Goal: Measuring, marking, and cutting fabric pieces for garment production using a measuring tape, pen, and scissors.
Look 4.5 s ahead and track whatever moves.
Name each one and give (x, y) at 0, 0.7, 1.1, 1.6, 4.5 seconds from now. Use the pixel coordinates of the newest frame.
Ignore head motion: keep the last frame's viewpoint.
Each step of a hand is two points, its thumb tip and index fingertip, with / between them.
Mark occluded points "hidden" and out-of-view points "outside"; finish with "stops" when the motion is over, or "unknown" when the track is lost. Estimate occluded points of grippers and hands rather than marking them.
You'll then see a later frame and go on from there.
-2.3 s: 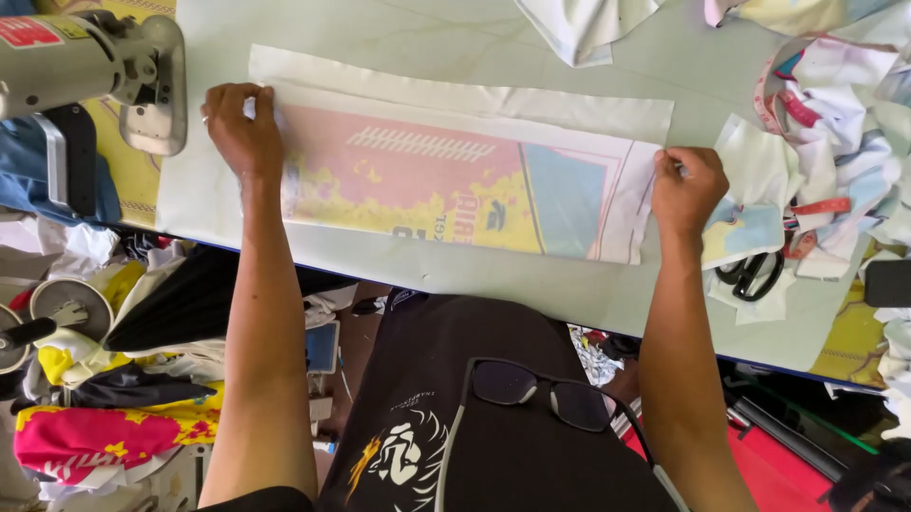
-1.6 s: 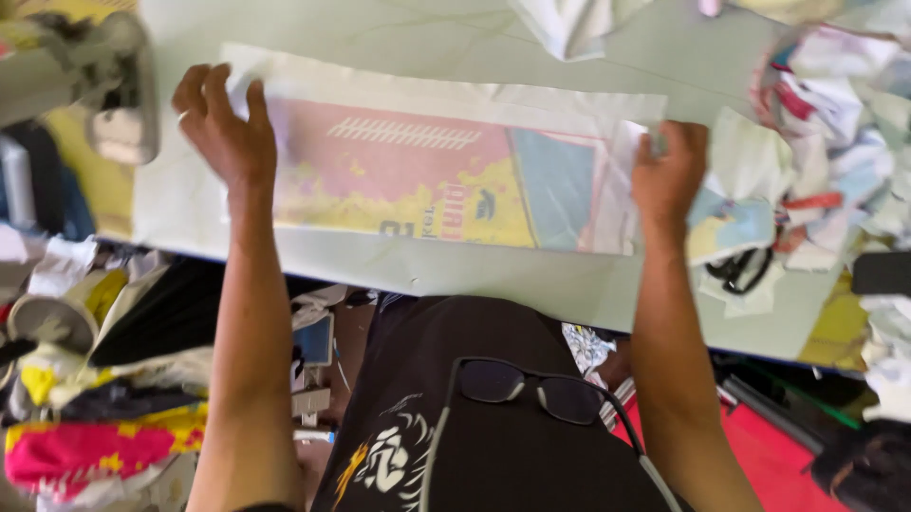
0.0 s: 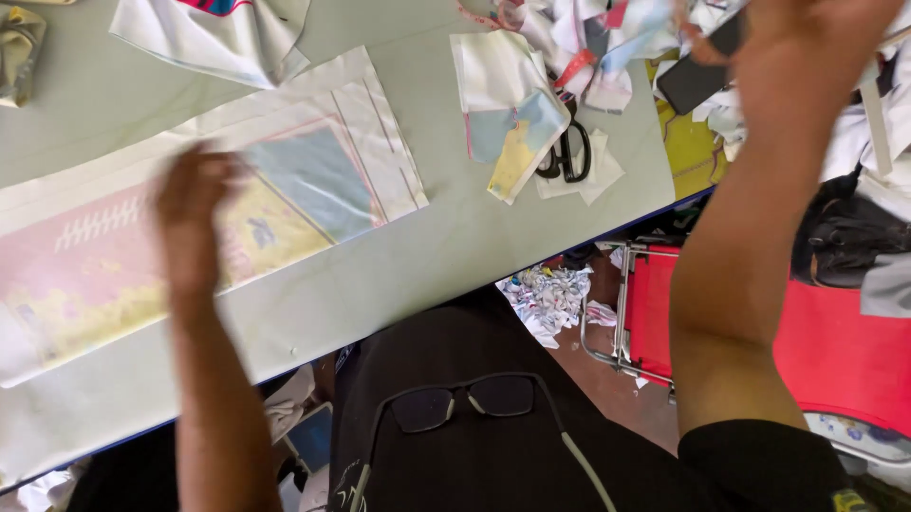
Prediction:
pink measuring tape: (683, 31) (488, 125) (478, 187) (524, 184) outside
white fabric scrap with blue and yellow patch: (508, 111) (508, 111) (508, 111) (486, 111) (477, 161)
left hand: (215, 170)/(212, 147) (420, 225)/(417, 181) (417, 297)/(415, 273) (462, 282)/(472, 269) (494, 303)/(500, 273)
right hand: outside (549, 77)/(543, 56) (571, 125)/(565, 120) (523, 37)/(513, 31) (644, 83)/(617, 73)

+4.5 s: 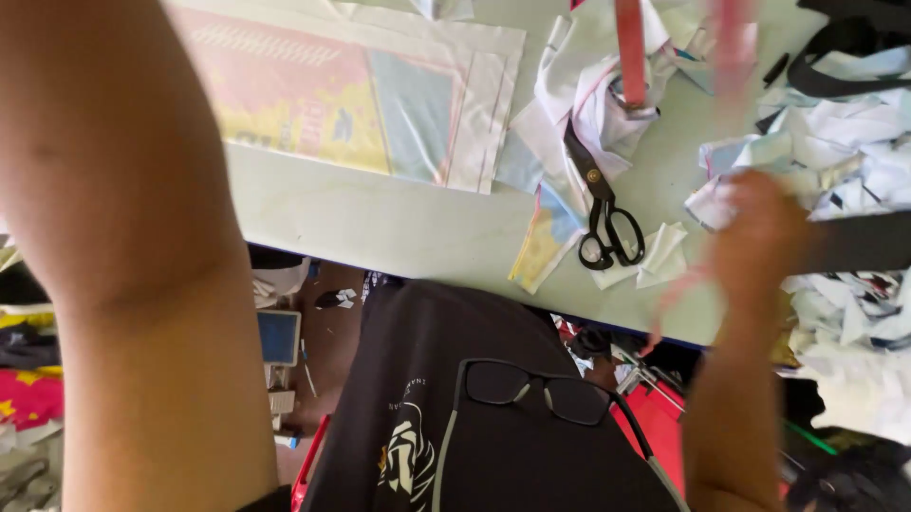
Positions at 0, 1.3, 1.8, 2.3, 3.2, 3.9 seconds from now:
pink measuring tape: (726, 85) (423, 242) (342, 191) (421, 169) (365, 163) (564, 134)
left hand: (488, 313)/(510, 291) (378, 284)/(384, 248) (316, 222)/(323, 203) (283, 185)/(282, 159) (276, 166)/(268, 139) (404, 94)/(404, 96)
right hand: (749, 221)/(729, 197) (470, 225)/(459, 210) unknown

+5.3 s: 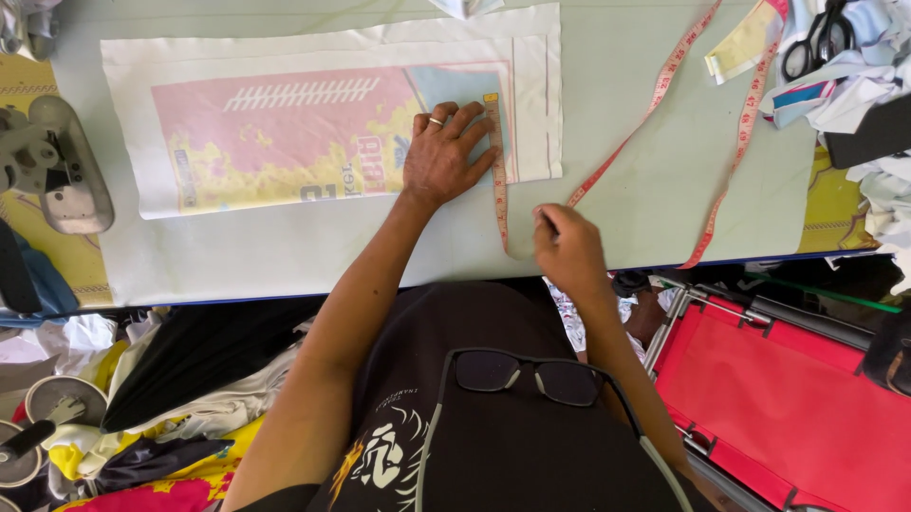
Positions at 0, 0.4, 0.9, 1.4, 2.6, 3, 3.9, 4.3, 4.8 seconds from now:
pen: (549, 225) (591, 177) (602, 162) (544, 105) (562, 105) (592, 177) (563, 175) (555, 164) (545, 163)
left hand: (495, 147)/(488, 127) (495, 147)/(488, 129) (490, 146)/(488, 129) (489, 143)/(486, 127) (485, 143)/(484, 125) (490, 172)/(495, 161) (494, 182)/(502, 169) stops
right hand: (536, 221)/(531, 214) (596, 186)/(603, 146) (579, 158)/(574, 130) (518, 96)/(514, 92) (541, 96)/(536, 86) (565, 162)/(564, 149) (539, 165)/(537, 154) (530, 154)/(528, 143) (521, 154)/(517, 144)

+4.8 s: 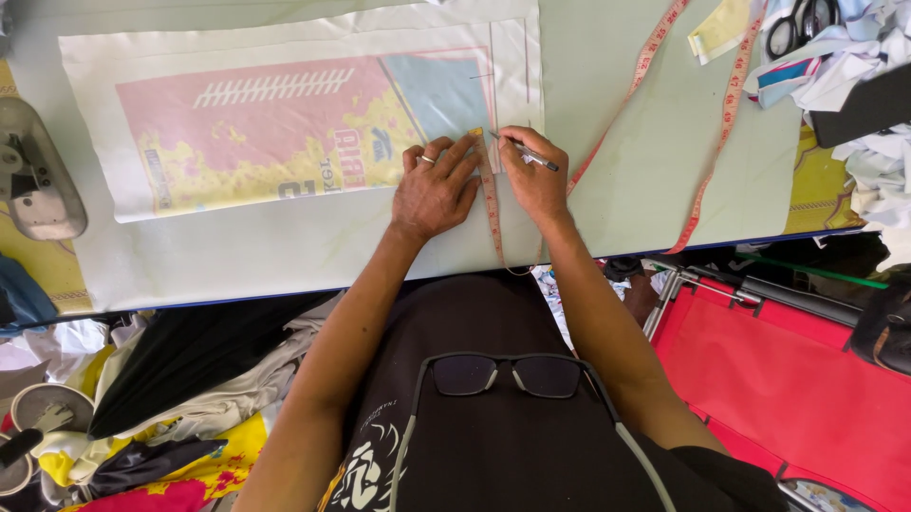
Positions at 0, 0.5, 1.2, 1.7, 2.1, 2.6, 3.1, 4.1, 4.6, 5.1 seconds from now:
printed pink, yellow and blue fabric panel: (310, 114) (310, 114) (310, 114) (310, 114) (310, 114) (310, 114) (310, 114) (310, 114) (310, 114) (327, 132)
pink measuring tape: (638, 78) (637, 80) (637, 81) (628, 86) (629, 84) (627, 88) (616, 110) (640, 83) (682, 58) (681, 60)
pen: (527, 152) (527, 153) (507, 224) (565, 139) (553, 138) (551, 140) (451, 209) (609, 159) (638, 123) (601, 127)
left hand: (475, 177)/(478, 157) (476, 178)/(476, 158) (476, 172)/(485, 157) (435, 157)/(435, 162) (414, 163)/(403, 147) (413, 166)/(404, 147) (414, 161)/(401, 144) (406, 156)/(396, 138) (330, 181)/(309, 163) (294, 214)/(262, 215)
right hand: (502, 143)/(498, 133) (503, 144)/(498, 135) (498, 210)/(493, 199) (533, 142)/(533, 119) (528, 139)/(524, 119) (524, 134)/(528, 110) (428, 199)/(424, 188) (605, 159)/(601, 122) (625, 101)/(624, 85) unknown

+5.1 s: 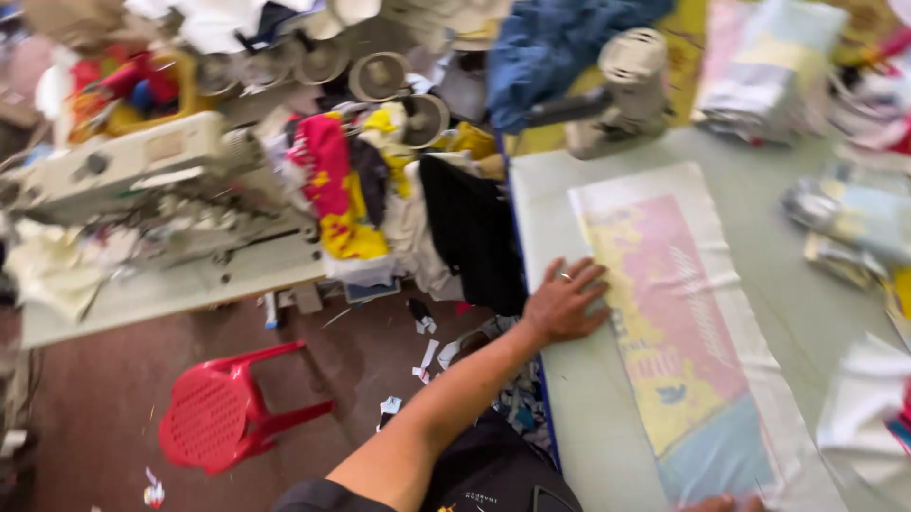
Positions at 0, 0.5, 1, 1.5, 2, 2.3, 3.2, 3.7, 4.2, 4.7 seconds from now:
printed pink, yellow and blue fabric panel: (680, 338) (675, 354) (680, 352) (708, 361) stops
pen: outside outside outside (714, 490) (743, 446) (741, 445) (731, 460) (742, 498) outside outside
left hand: (608, 309)/(608, 286) (601, 301)/(600, 280) (579, 215)/(577, 201) (723, 365)/(741, 362) (742, 391)/(756, 388) (743, 396)/(756, 389) (744, 399)/(766, 399) stops

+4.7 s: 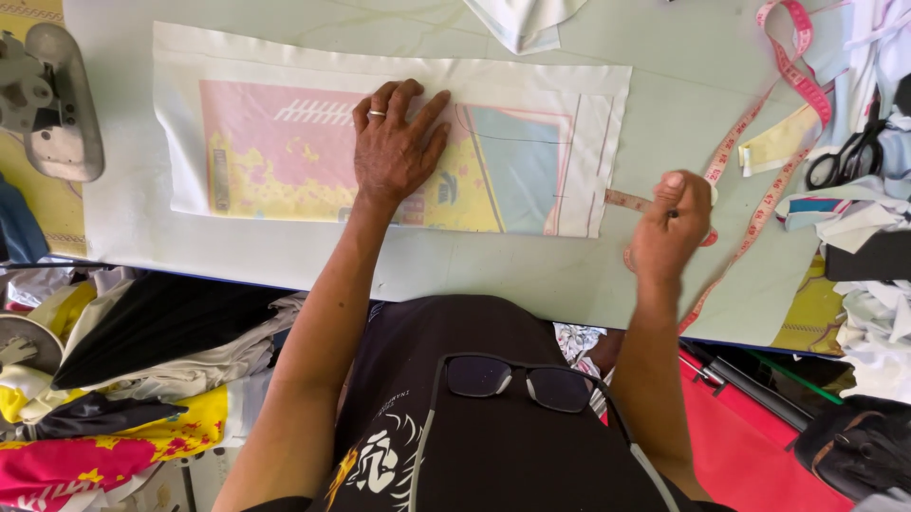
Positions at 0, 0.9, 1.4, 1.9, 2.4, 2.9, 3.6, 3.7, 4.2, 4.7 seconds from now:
printed pink, yellow and blue fabric panel: (387, 135) (387, 135) (387, 135) (387, 135) (387, 135) (387, 135) (402, 150) (405, 149) (403, 142) (391, 135)
pen: (673, 210) (514, 116) (504, 115) (504, 114) (521, 107) (631, 169) (630, 165) (629, 165) (634, 166) (685, 210)
left hand: (443, 123)/(443, 95) (452, 137)/(433, 97) (454, 135)/(432, 98) (454, 135)/(432, 98) (454, 136)/(437, 99) (419, 119)/(400, 80) (166, 111)/(164, 113) (172, 112)/(173, 112) (187, 113)/(160, 98) (453, 147)/(448, 124)
right hand: (682, 179)/(662, 188) (478, 115)/(475, 115) (475, 117)/(470, 119) (474, 110)/(468, 110) (483, 101)/(480, 86) (606, 153)/(624, 137) (591, 155)/(621, 135) (592, 156)/(621, 135) (604, 153)/(625, 134) (681, 196)/(690, 181)

